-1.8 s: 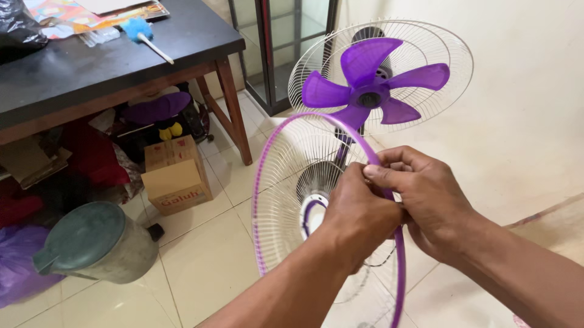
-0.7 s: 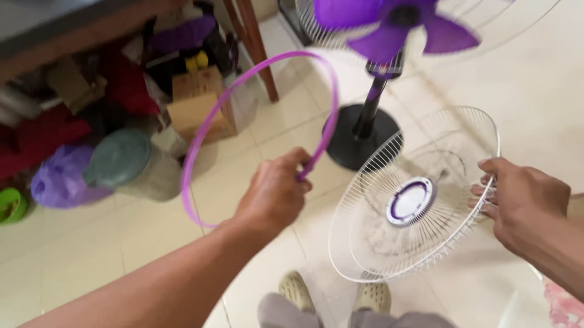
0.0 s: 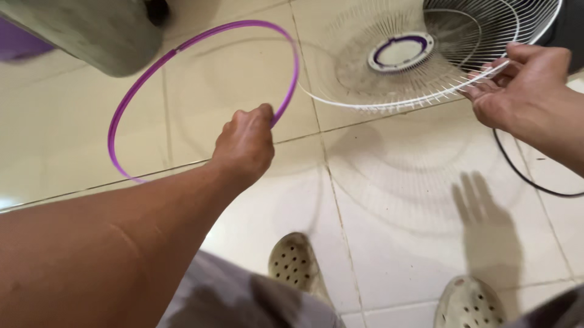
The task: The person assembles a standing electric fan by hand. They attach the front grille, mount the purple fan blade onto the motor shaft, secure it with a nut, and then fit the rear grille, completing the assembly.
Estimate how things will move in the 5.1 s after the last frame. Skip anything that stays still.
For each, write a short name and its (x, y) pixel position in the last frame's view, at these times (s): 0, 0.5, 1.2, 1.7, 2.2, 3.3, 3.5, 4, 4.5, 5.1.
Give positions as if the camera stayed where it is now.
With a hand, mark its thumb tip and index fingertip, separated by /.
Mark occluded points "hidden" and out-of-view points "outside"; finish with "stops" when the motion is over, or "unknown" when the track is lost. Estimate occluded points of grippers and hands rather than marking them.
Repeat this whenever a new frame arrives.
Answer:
purple plastic rim ring: (203, 102) (237, 145) hidden hidden hidden hidden hidden hidden hidden hidden
white front grille with purple-ringed badge: (401, 53) (388, 70) (397, 47) stops
left hand: (257, 135)/(266, 129) (288, 158)/(289, 146) unknown
right hand: (515, 50)/(504, 60) (460, 122)/(452, 133) unknown

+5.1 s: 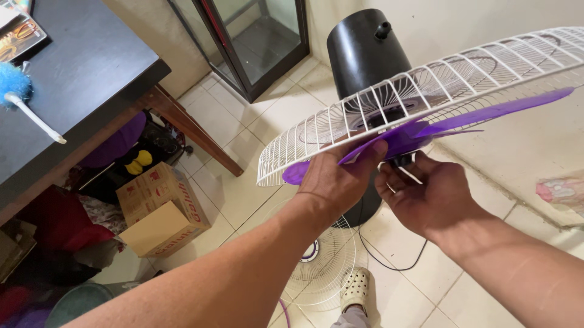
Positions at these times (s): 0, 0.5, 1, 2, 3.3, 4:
purple five-blade fan propeller: (401, 139) (400, 139) (396, 139) (410, 166) (316, 310) (254, 324)
black round blade cap: (401, 159) (404, 171) (414, 189) (396, 213) outside (327, 301)
left hand: (383, 144)/(381, 135) (385, 146)/(381, 134) (331, 173)/(325, 149) (290, 118)/(317, 99) outside outside
right hand: (417, 157)/(399, 151) (430, 153)/(395, 153) (415, 167)/(405, 161) (445, 166)/(399, 168) outside (323, 313)/(322, 298)

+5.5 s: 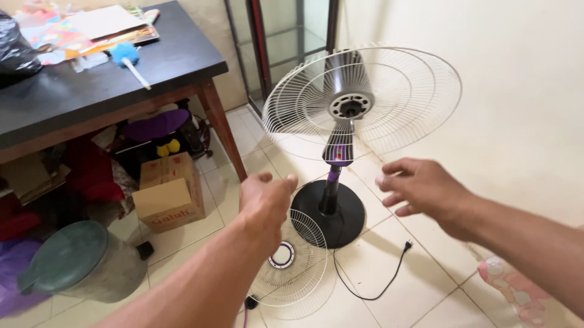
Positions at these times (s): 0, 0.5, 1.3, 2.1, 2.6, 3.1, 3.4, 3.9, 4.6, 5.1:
white rear grille with perforated hub: (350, 106) (350, 106) (351, 96) (349, 93) (348, 96) (348, 97) (348, 95) (348, 96) stops
black plastic ring nut: (350, 108) (350, 108) (349, 98) (347, 92) (347, 94) (347, 97) (347, 94) (345, 91) (349, 99) (349, 101)
left hand: (293, 179)/(270, 179) (329, 92)/(302, 51) (276, 85)/(296, 68) (277, 81)/(295, 67) (274, 81)/(292, 69) stops
right hand: (375, 175)/(382, 175) (392, 118)/(390, 134) (346, 102)/(345, 106) (351, 93)/(352, 95) (355, 97)/(355, 103) (360, 104)/(351, 107) (359, 102)/(351, 104) (354, 98)/(348, 101) (367, 106)/(344, 118) (361, 108)/(350, 114)

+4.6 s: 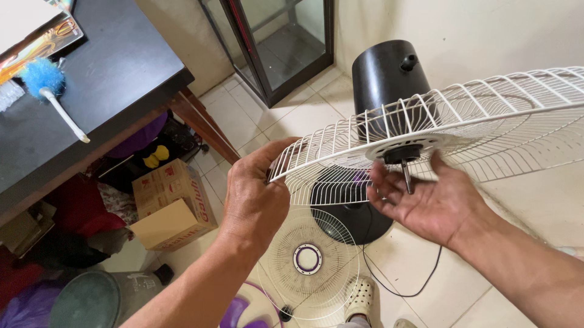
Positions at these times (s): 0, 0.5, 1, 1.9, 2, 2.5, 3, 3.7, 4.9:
white rear grille with perforated hub: (401, 148) (401, 152) (404, 149) (414, 165) (415, 176) (479, 282) outside (309, 254) (317, 241)
black plastic ring nut: (401, 154) (402, 159) (403, 158) (396, 190) (401, 201) (506, 321) outside (365, 327) outside
left hand: (275, 178)/(299, 142) (278, 179)/(299, 144) (283, 168)/(300, 144) (293, 173)/(307, 156) (295, 182)/(310, 166) outside/(372, 315) outside (303, 288)/(306, 290) outside
right hand: (432, 157)/(390, 174) (421, 162)/(399, 164) (415, 166)/(407, 158) (405, 171)/(398, 174) (416, 186)/(407, 187) (477, 289)/(506, 283) outside outside/(363, 311) outside/(401, 304)

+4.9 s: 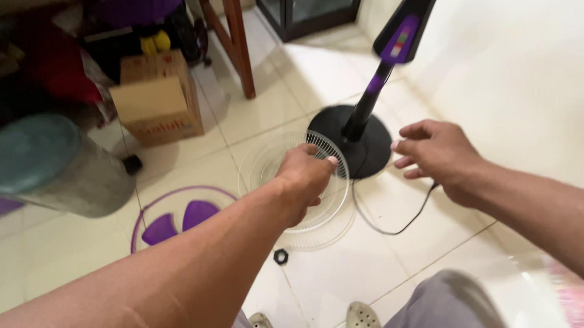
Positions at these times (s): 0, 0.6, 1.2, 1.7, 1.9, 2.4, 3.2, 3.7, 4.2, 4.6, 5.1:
small black oscillation knob pin: outside outside outside outside outside (408, 39) (311, 242) (301, 258) (291, 274) stops
left hand: (334, 161)/(315, 153) outside outside outside outside (331, 61)/(307, 40) (283, 233)/(274, 224) (292, 216)/(283, 203) (418, 173)/(383, 125) unknown
right hand: (396, 145)/(401, 138) outside outside outside outside (411, 25)/(408, 24) (309, 247)/(310, 244) (332, 228)/(332, 213) (542, 166)/(552, 104) outside unknown

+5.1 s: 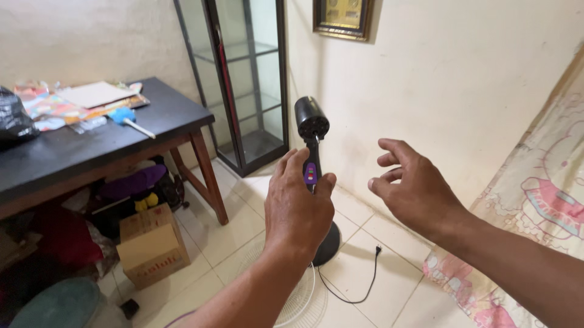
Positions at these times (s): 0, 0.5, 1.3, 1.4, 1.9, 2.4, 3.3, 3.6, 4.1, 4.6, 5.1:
white rear grille with perforated hub: (283, 284) (283, 284) (283, 284) (283, 284) (283, 284) (283, 284) (271, 286) (271, 286) (241, 275) (230, 287) (239, 268)
black plastic ring nut: outside outside outside outside outside outside outside outside outside outside (296, 284)
left hand: (329, 175)/(303, 147) (346, 192)/(297, 156) (313, 254)/(279, 227) (295, 266)/(263, 240) (268, 279)/(251, 261) (259, 292)/(245, 282) (249, 319)/(250, 321) (247, 312)/(236, 311) (239, 315)/(239, 315) (246, 324)/(239, 321) (249, 311)/(235, 307)
right hand: (369, 179)/(384, 142) (421, 198)/(437, 153) (382, 245)/(389, 208) (366, 258)/(371, 221) (309, 265)/(311, 250) (289, 281)/(290, 273) (291, 321)/(293, 321) outside outside outside (287, 290)/(288, 283)

